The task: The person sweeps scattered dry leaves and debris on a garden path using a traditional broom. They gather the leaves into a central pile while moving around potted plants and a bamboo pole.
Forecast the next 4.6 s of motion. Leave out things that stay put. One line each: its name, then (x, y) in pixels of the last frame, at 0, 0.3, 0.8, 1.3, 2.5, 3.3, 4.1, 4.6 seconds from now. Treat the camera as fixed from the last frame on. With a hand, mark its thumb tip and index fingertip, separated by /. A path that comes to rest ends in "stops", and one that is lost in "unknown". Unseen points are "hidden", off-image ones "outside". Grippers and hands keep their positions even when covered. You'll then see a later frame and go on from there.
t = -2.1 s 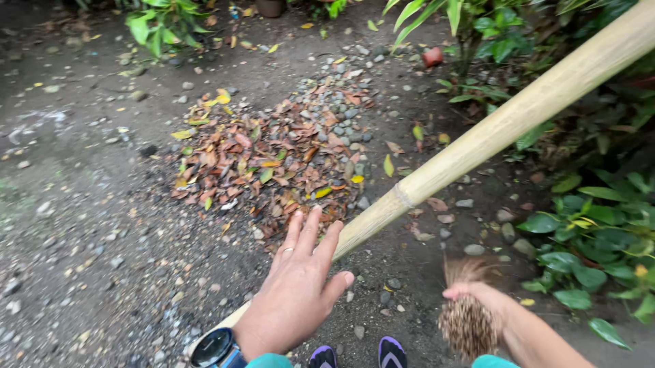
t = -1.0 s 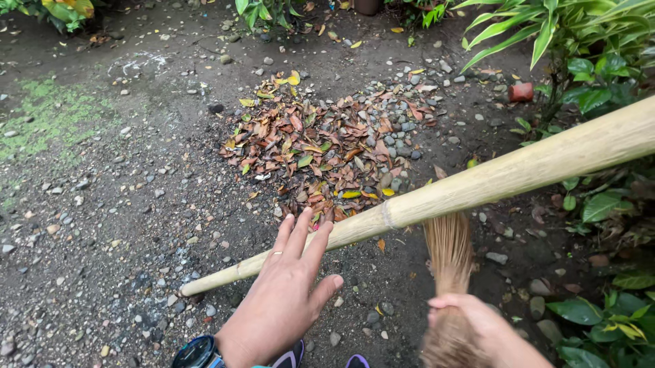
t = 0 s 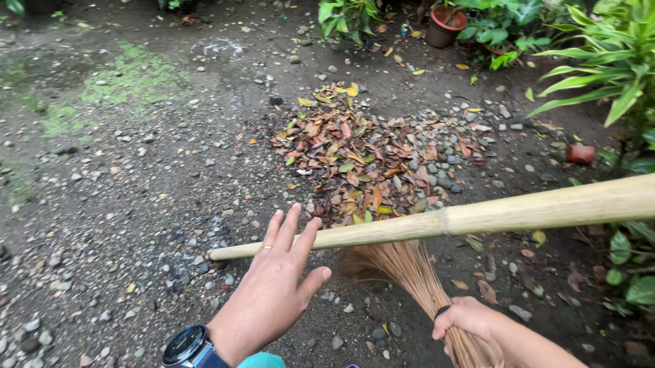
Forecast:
brown stick broom: (422, 288) (389, 299) (350, 278) (286, 297) (228, 189) (232, 113) (225, 109) (276, 113)
left hand: (326, 273)/(315, 219) (279, 288)/(267, 230) (196, 303)/(188, 240) (110, 312)/(95, 250) (51, 208)/(43, 162) (162, 99)/(170, 63) (178, 58)/(196, 34) (196, 59)/(216, 38)
right hand: (440, 334)/(442, 330) (429, 333)/(429, 338) (373, 309)/(375, 310) (262, 300)/(260, 307) (229, 180)/(226, 191) (240, 131)/(237, 126) (228, 112)/(226, 123) (269, 123)/(269, 132)

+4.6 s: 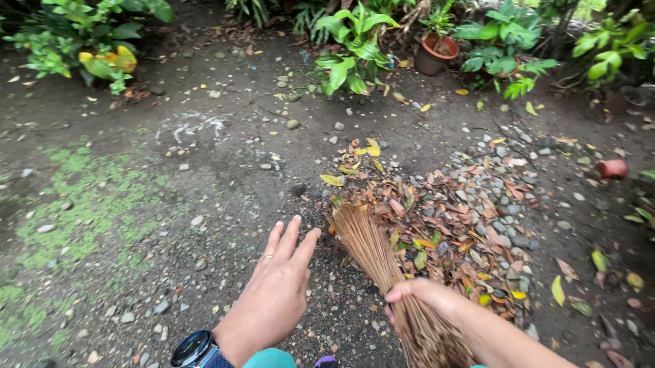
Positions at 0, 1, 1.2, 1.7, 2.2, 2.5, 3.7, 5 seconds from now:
brown stick broom: (387, 276) (473, 366) outside (464, 326) outside (524, 362) (543, 348) (488, 315)
left hand: (301, 274)/(314, 228) (372, 270)/(401, 237) (381, 294)/(417, 263) (398, 254)/(437, 234) (449, 270)/(487, 253) (484, 274)/(523, 255) (526, 275)/(560, 257) (476, 240)/(522, 224)
right hand: (389, 298)/(389, 308) outside outside outside outside outside outside outside

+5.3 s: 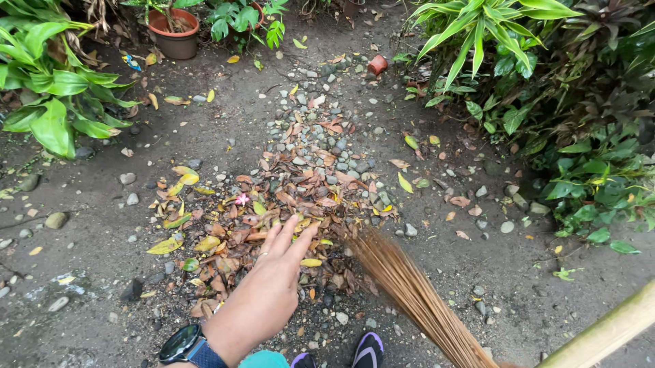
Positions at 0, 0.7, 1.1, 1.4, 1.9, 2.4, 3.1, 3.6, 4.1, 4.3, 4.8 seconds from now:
brown stick broom: (425, 307) (427, 293) (495, 280) (413, 245) (501, 249) (491, 238) (467, 218) (454, 229) (455, 219) (453, 220) (410, 196)
left hand: (284, 277)/(313, 223) (290, 262)/(321, 214) (309, 236)/(342, 187) (346, 209)/(365, 169) (391, 191)/(412, 151) (393, 187)/(414, 150) (377, 188)/(396, 153) (368, 186)/(387, 150) (372, 187)/(389, 150) (360, 192)/(381, 149) (327, 175)/(345, 135)
right hand: (451, 362)/(438, 352) (409, 330)/(403, 329) (447, 289)/(443, 294) (441, 256)/(437, 264) (482, 243)/(481, 255) (494, 269)/(492, 275) (456, 228)/(457, 239) (481, 274)/(475, 266) (484, 257)/(477, 252) (455, 248)/(456, 250) (458, 223)/(453, 234)

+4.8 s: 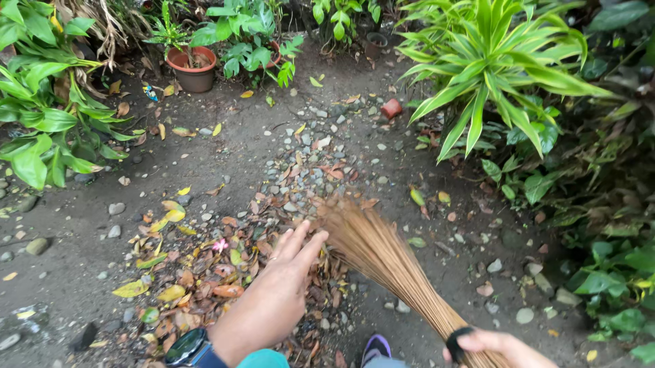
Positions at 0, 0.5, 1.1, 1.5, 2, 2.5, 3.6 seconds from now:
brown stick broom: (409, 284) (487, 297) (500, 279) (463, 256) (471, 260) (465, 270) (422, 227)
left hand: (293, 282)/(323, 230) (327, 252)/(356, 199) (360, 226)/(379, 185) (364, 225)/(380, 186) (369, 226)/(368, 191) (354, 226)/(350, 189) (307, 230)/(299, 192)
right hand: (464, 336)/(458, 345) (470, 296)/(469, 304) (481, 278)/(483, 289) (514, 299)/(510, 302) (482, 282)/(481, 280) (458, 298)/(459, 299) (431, 255)/(429, 246)

